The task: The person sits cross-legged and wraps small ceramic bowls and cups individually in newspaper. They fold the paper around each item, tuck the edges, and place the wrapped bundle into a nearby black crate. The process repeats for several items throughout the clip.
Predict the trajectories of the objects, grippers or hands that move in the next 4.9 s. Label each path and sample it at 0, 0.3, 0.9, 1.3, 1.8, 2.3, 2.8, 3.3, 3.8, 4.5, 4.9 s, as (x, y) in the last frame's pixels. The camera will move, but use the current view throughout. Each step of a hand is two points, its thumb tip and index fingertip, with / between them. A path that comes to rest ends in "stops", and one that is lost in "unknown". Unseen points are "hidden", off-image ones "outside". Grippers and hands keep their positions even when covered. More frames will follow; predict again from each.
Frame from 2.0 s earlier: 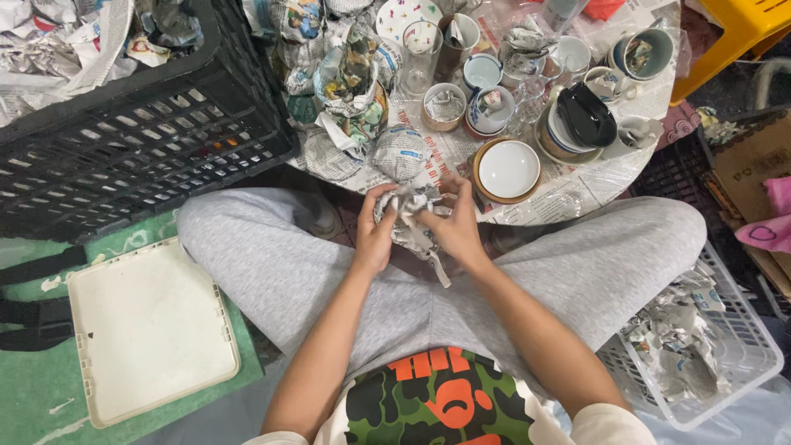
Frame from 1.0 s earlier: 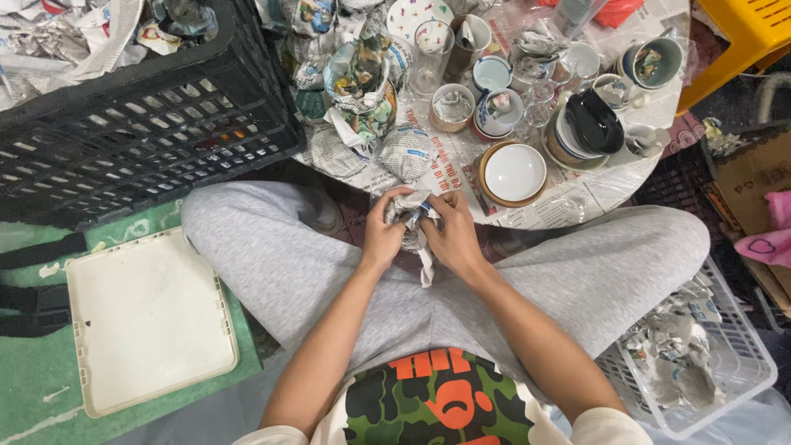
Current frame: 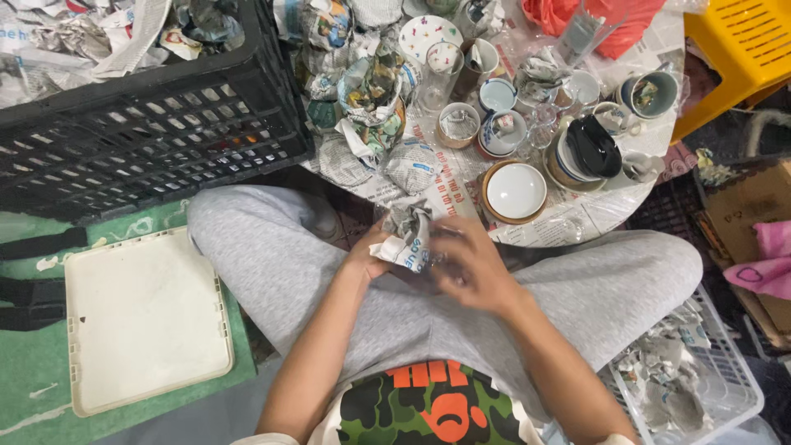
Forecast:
newspaper-wrapped small bowl: (403, 237) (410, 233) (435, 232) (422, 265) (450, 266) (441, 258) (443, 269) (443, 260) (443, 260) (460, 258) (459, 266)
left hand: (403, 235)/(411, 208) (405, 234)/(418, 230) (400, 231)/(432, 215) (399, 240)/(407, 248) (441, 235)/(440, 263) (413, 239)/(424, 243) (441, 243)/(438, 264) (421, 236)/(432, 253) (436, 235)/(435, 256) (433, 227)/(439, 249) (455, 231)/(451, 254)
right hand: (437, 271)/(430, 242) (405, 267)/(398, 246) (428, 255)/(443, 247) (446, 254)/(445, 254) (464, 242)/(454, 255) (470, 239)/(467, 234) (452, 244)/(444, 258) (472, 237)/(456, 234) (460, 237)/(460, 257) (501, 236)/(480, 246) (479, 241)/(479, 266)

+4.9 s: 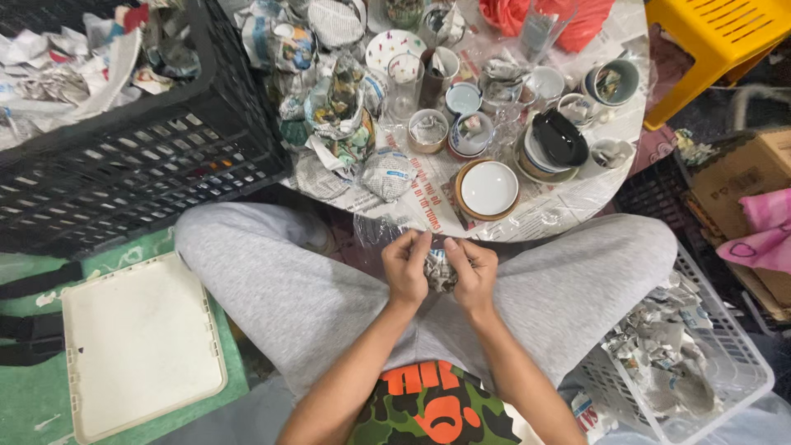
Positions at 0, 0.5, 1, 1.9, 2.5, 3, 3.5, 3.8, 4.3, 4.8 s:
newspaper-wrapped small bowl: (439, 268) (411, 212) (372, 160) (299, 40) (291, 33) (307, 44) stops
newspaper sheet with green and yellow print: (428, 127) (428, 127) (428, 127) (428, 127) (428, 127) (428, 127) (428, 127) (427, 120) (422, 121) (412, 196)
left hand: (426, 235)/(425, 258) (387, 179)/(388, 203) (351, 108)/(352, 132) (243, 50)/(253, 45) (252, 51)/(254, 47) (296, 89)/(293, 70) (408, 181)/(417, 169) (405, 183)/(411, 176) (400, 190)/(403, 177) (396, 203)/(393, 171)
right hand: (452, 243)/(455, 267) (443, 208)/(422, 187) (397, 180)/(387, 170) (290, 66)/(311, 66) (272, 29)/(311, 52) (364, 9)/(374, 14) (419, 149)/(424, 139) (414, 148)/(417, 135) (405, 139)/(419, 118) (436, 201)/(437, 192)

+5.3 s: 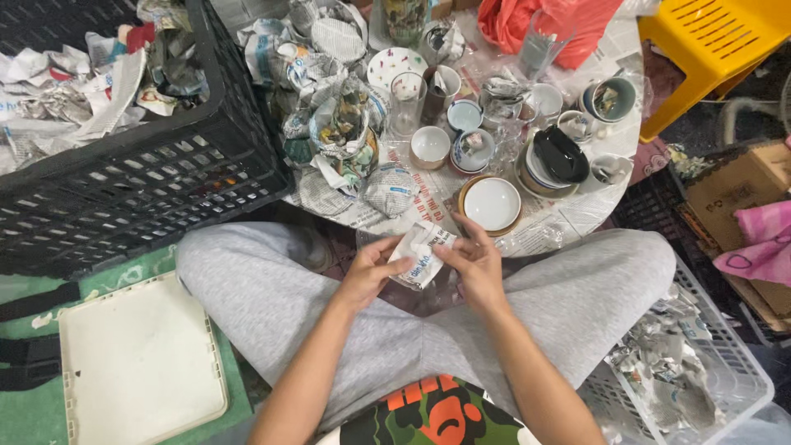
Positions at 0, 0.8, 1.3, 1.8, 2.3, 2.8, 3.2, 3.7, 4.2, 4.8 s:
newspaper sheet with green and yellow print: (421, 253) (417, 261) (415, 256) (413, 255) (446, 242) (445, 246) (396, 225) (355, 216) (363, 222) (372, 238)
small brown cup with white interior: (429, 147) (429, 147) (429, 147) (429, 147) (429, 147) (429, 147) (429, 147) (427, 146) (429, 147) (386, 206)
left hand: (406, 263)/(412, 239) (384, 240)/(389, 228) (382, 238)/(384, 225) (377, 234)/(376, 224) (410, 249)/(402, 235) (446, 273)/(437, 258) (344, 221)/(337, 214) (328, 227)/(322, 214) (344, 242)/(353, 223) (345, 243)/(341, 209)
right hand: (438, 248)/(451, 216) (450, 263)/(454, 261) (436, 262)/(436, 244) (450, 255)/(444, 240) (478, 236)/(482, 227) (465, 240)/(470, 241) (448, 209)/(453, 202) (415, 187)/(411, 175) (404, 191)/(412, 160) (410, 232)/(405, 225)

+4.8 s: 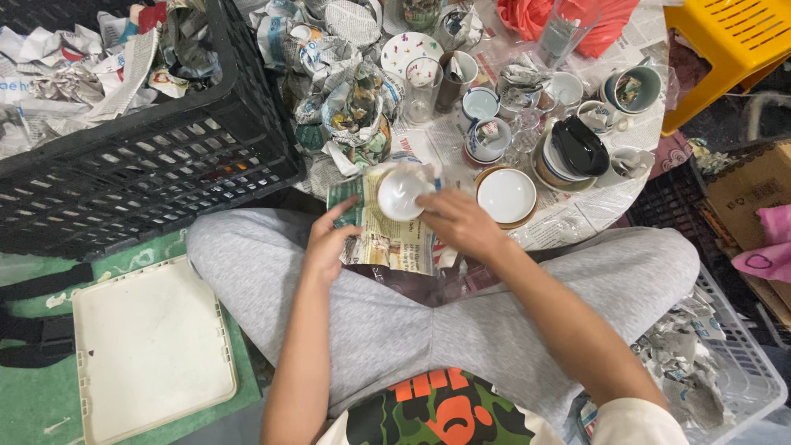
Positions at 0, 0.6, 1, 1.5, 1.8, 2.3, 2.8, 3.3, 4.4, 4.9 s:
newspaper sheet with green and yellow print: (387, 226) (390, 226) (395, 224) (393, 233) (401, 259) (405, 240) (403, 242) (414, 253) (429, 261) (423, 262)
small brown cup with white interior: (403, 194) (405, 216) (397, 227) (390, 231) (393, 230) (389, 229) (396, 235) (409, 243) (429, 251) (423, 252)
left hand: (360, 231)/(356, 195) (347, 216)/(356, 204) (357, 222)/(370, 218) (357, 228)/(373, 223) (373, 226)/(387, 228) (371, 214)/(380, 209) (391, 229)/(392, 207) (415, 243)/(416, 218) (419, 257)/(422, 221) (414, 254)/(424, 227)
right hand: (427, 220)/(422, 214) (425, 247)/(420, 241) (418, 258)/(412, 250) (413, 264)/(409, 257) (414, 264)/(411, 255) (439, 241)/(451, 213) (423, 253)/(419, 235) (421, 248)/(430, 245) (433, 256)/(438, 222) (435, 255)/(428, 230)

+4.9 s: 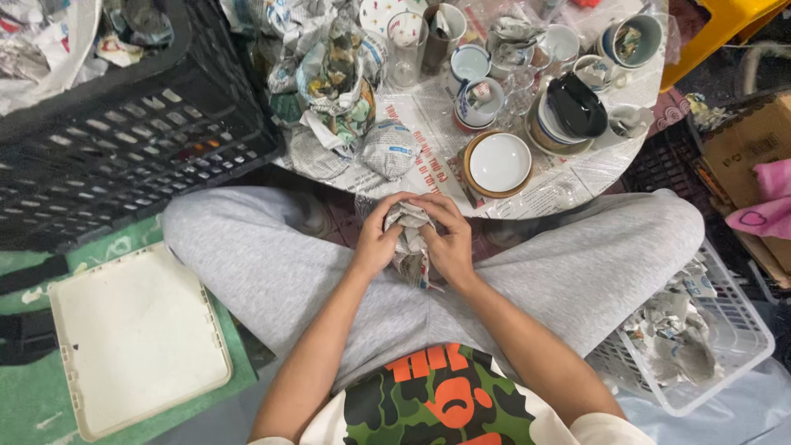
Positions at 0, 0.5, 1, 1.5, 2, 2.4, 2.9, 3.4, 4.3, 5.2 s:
newspaper sheet with green and yellow print: (410, 235) (403, 238) (412, 242) (398, 238) (398, 241) (404, 231) (418, 216) (421, 231) (395, 220) (405, 223)
left hand: (400, 227)/(410, 199) (397, 227)/(408, 199) (401, 229)/(412, 201) (398, 222)/(400, 196) (397, 229)/(398, 204) (398, 230)/(400, 200) (417, 231)/(411, 191) (436, 265)/(423, 207) (408, 240)/(403, 191) (380, 202)/(389, 216)
right hand: (422, 228)/(414, 202) (416, 225)/(403, 205) (423, 217)/(418, 196) (419, 227)/(403, 200) (415, 269)/(391, 232) (392, 247)/(404, 215) (412, 231)/(441, 175) (432, 239)/(427, 202) (396, 252)/(409, 223) (428, 202)/(418, 201)

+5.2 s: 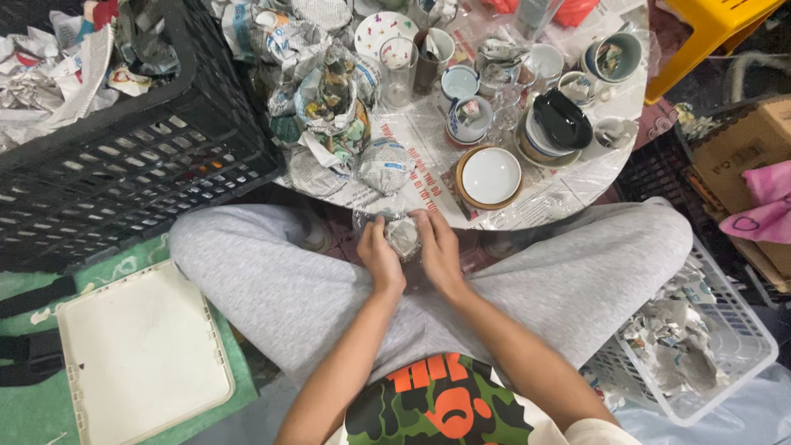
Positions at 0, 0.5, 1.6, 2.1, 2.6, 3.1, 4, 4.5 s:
newspaper sheet with green and yellow print: (402, 237) (408, 249) (415, 248) (430, 239) (436, 250) (435, 244) (286, 24) (294, 26)
small brown cup with white interior: (402, 237) (408, 249) (415, 248) (430, 239) (436, 250) (435, 244) (286, 24) (294, 26)
left hand: (378, 218)/(387, 231) (395, 222)/(399, 242) (386, 226)/(407, 232) (417, 213)/(414, 239) (435, 211)/(430, 226) (426, 225)/(428, 219) (298, 45)/(279, 22) (302, 64)/(299, 41)
right hand: (423, 217)/(414, 216) (413, 223)/(421, 243) (431, 218)/(421, 226) (442, 212)/(441, 224) (442, 216)/(442, 236) (456, 212)/(450, 234) (411, 239)/(414, 222) (424, 229)/(432, 210)

